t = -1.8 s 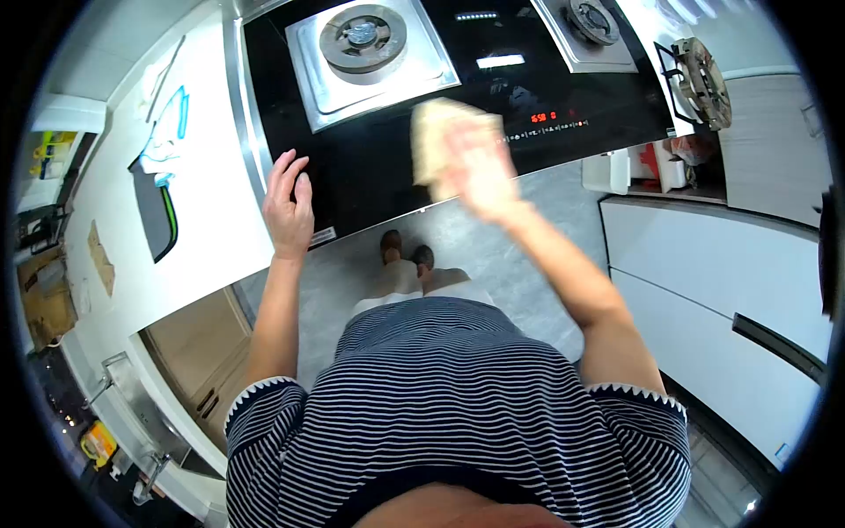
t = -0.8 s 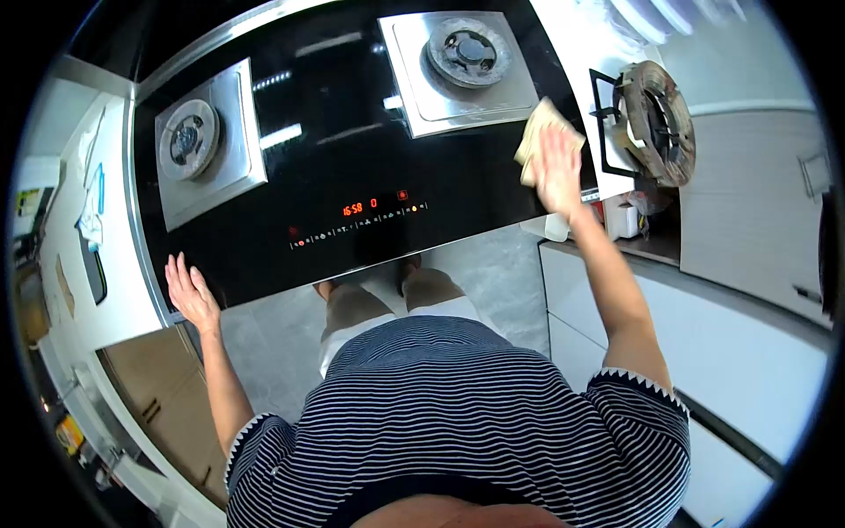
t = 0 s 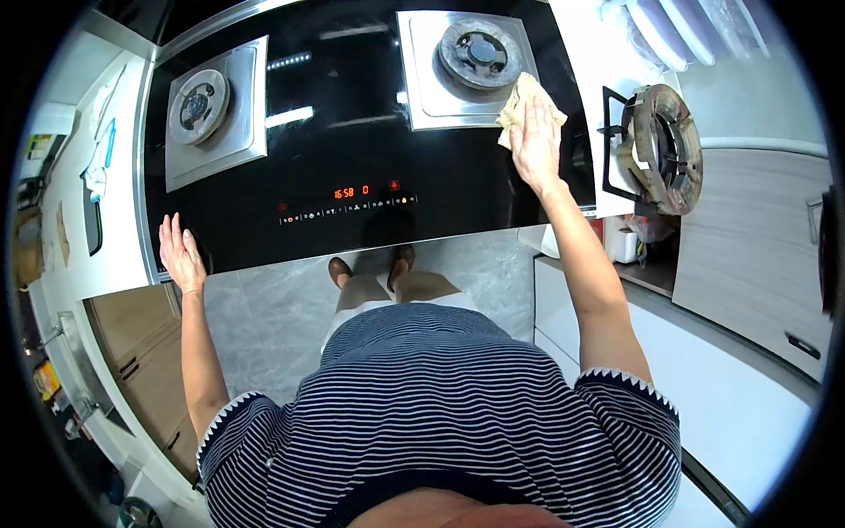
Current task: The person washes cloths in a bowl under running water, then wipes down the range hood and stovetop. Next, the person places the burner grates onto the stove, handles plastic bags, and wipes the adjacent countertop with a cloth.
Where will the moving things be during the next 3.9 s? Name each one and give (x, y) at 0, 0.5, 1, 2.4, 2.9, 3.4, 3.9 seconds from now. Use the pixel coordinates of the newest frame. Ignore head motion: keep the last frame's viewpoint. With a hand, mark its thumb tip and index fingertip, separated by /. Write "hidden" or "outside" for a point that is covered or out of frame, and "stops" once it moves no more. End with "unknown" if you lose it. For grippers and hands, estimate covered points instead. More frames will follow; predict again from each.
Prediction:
beige cleaning cloth: (528, 111) (533, 83) (532, 86) (409, 123) (520, 127) (437, 118) (335, 117)
right hand: (508, 128)/(527, 101) (515, 91)/(523, 66) (523, 96)/(526, 68) (405, 148)/(403, 117) (541, 120)/(524, 105) (412, 151)/(420, 115) (334, 172)/(322, 128)

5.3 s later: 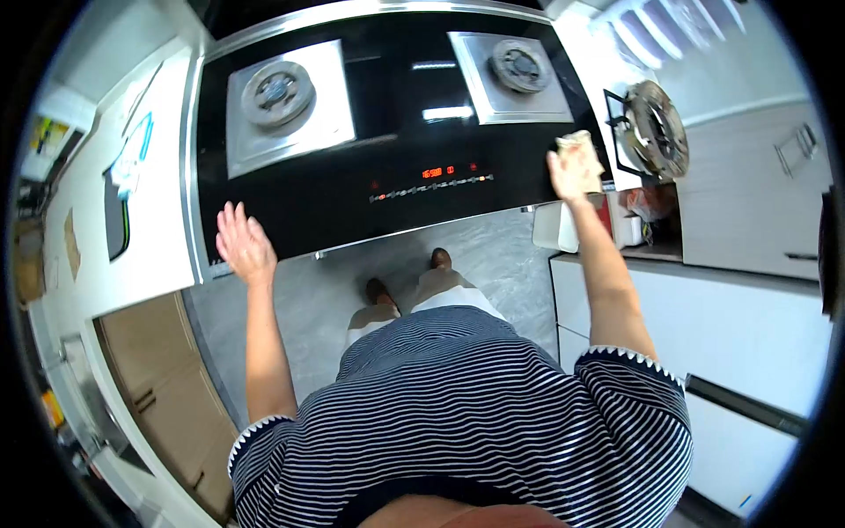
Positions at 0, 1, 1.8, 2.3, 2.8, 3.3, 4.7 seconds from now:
beige cleaning cloth: (580, 161) (581, 150) (581, 150) (581, 150) (581, 150) (581, 150) (537, 168)
burner grate with round metal wind shield: (654, 129) (648, 130) (662, 120) (411, 51) (274, 89) (280, 97) (291, 98)
left hand: (250, 219)/(239, 203) (637, 124)/(622, 122) (656, 110)/(636, 119) (337, 79)/(338, 89) (207, 135)/(225, 145) (226, 139)/(235, 143) (542, 163)/(541, 152)
right hand: (550, 156)/(572, 148) (694, 165)/(679, 168) (694, 155)/(686, 152) (492, 64)/(484, 67) (328, 81)/(333, 91) (350, 85)/(349, 93) (658, 158)/(655, 157)

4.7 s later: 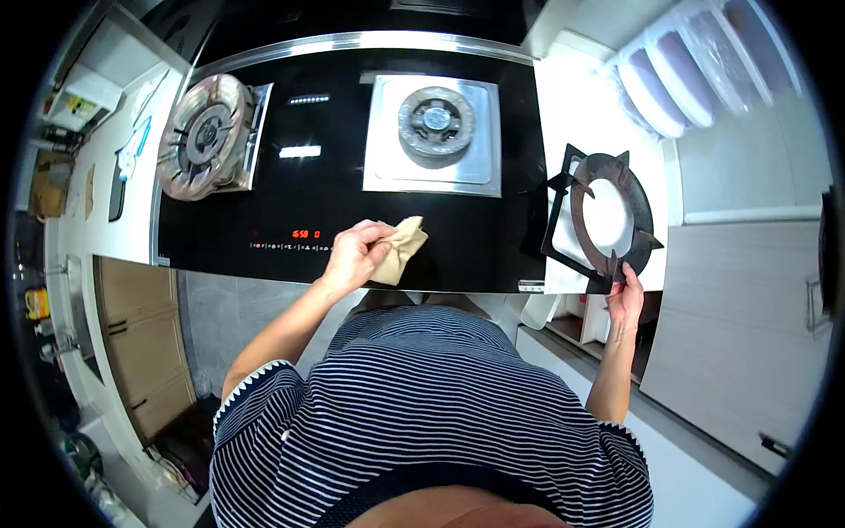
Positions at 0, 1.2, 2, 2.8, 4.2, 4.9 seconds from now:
beige cleaning cloth: (399, 248) (324, 236) (541, 233) (561, 210) stops
dark square-based burner grate: (602, 218) (431, 120) stops
left hand: (387, 246)/(393, 233) (303, 226)/(310, 216) (545, 224)/(549, 213) (264, 285)/(257, 252) (253, 279)/(253, 246) (253, 284)/(253, 251)
right hand: (625, 262)/(622, 259) (463, 154)/(460, 154) (598, 92)/(604, 89) (576, 169)/(568, 162) (535, 235)/(529, 228) (521, 243)/(514, 236)

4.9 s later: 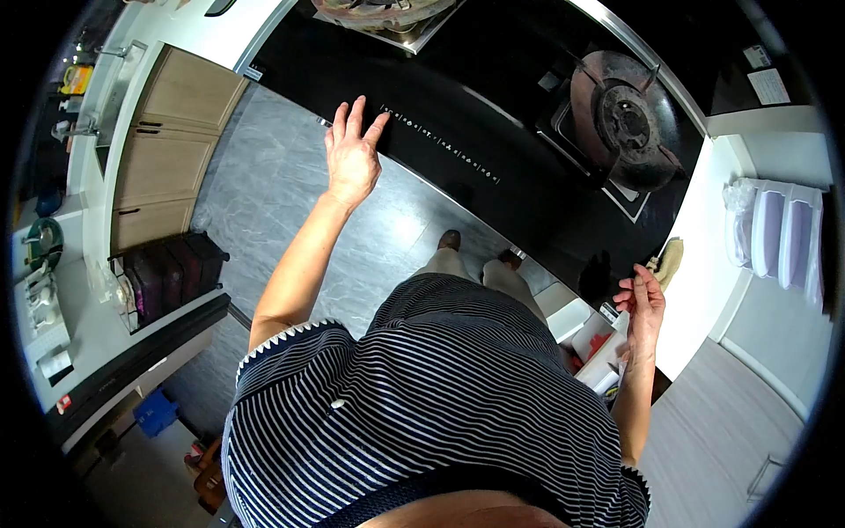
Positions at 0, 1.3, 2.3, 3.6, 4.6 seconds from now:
beige cleaning cloth: (668, 261) (668, 261) (668, 261) (668, 261) (661, 284)
clear plastic bag: (738, 218) (738, 218) (738, 218) (656, 182) (416, 300)
left hand: (361, 147)/(385, 113) (477, 194)/(502, 176) (697, 274)/(710, 256) (734, 265)/(728, 221) (382, 319)/(385, 319)
right hand: (639, 277)/(634, 266) (680, 278)/(674, 266) (729, 290)/(724, 290) (741, 263)/(737, 256) (659, 273)/(677, 252)

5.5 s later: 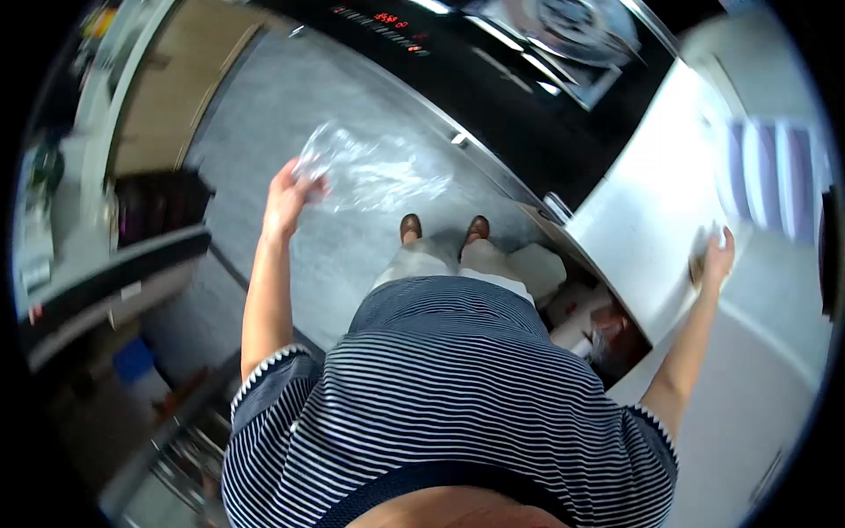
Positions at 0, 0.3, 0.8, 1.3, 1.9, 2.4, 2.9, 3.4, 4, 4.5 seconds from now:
beige cleaning cloth: (700, 264) (711, 305) stops
clear plastic bag: (372, 172) (367, 141) (233, 170) (192, 155) (100, 247) (104, 220) hidden hidden hidden hidden
left hand: (315, 177)/(317, 159) (288, 169)/(273, 136) (177, 230)/(174, 219) (141, 183)/(141, 168) (80, 249)/(80, 252) (92, 225)/(91, 231) (96, 201)/(90, 202) (206, 50)/(209, 32) (687, 67)/(725, 73) unknown
right hand: (710, 232)/(722, 225) (444, 157)/(462, 108) (232, 166)/(234, 167) (140, 166)/(140, 172) (125, 149)/(129, 146) (135, 161)/(138, 156) (196, 197)/(208, 186) (365, 258)/(364, 261) (588, 331)/(596, 322) (806, 302)/(819, 300)

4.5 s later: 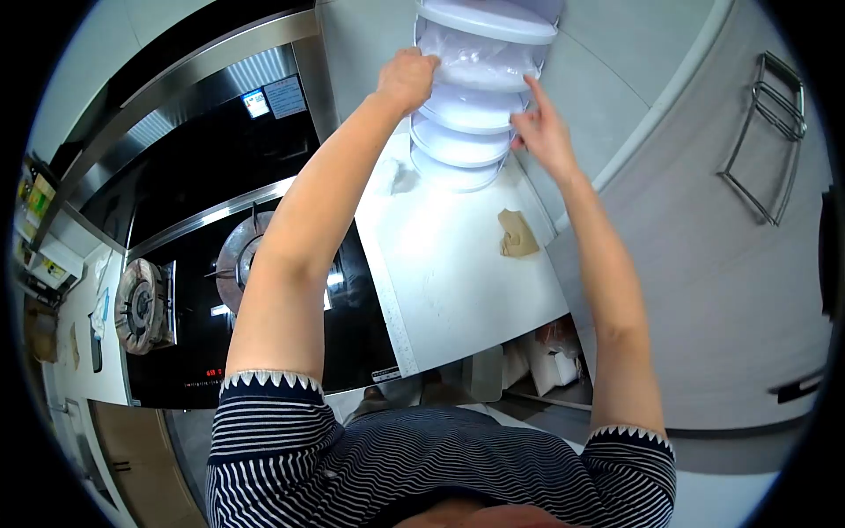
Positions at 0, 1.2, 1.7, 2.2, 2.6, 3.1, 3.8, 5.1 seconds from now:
clear plastic bag: (478, 61) (388, 209) (303, 293) hidden outside (143, 522) hidden hidden
left hand: (422, 80)/(436, 61) (318, 216)/(342, 216) (305, 288)/(282, 265) unknown
right hand: (516, 119)/(523, 87) (462, 211)/(466, 199) (331, 292)/(333, 286) (119, 486)/(105, 486) (190, 515)/(192, 520) (143, 521)/(146, 519) unknown

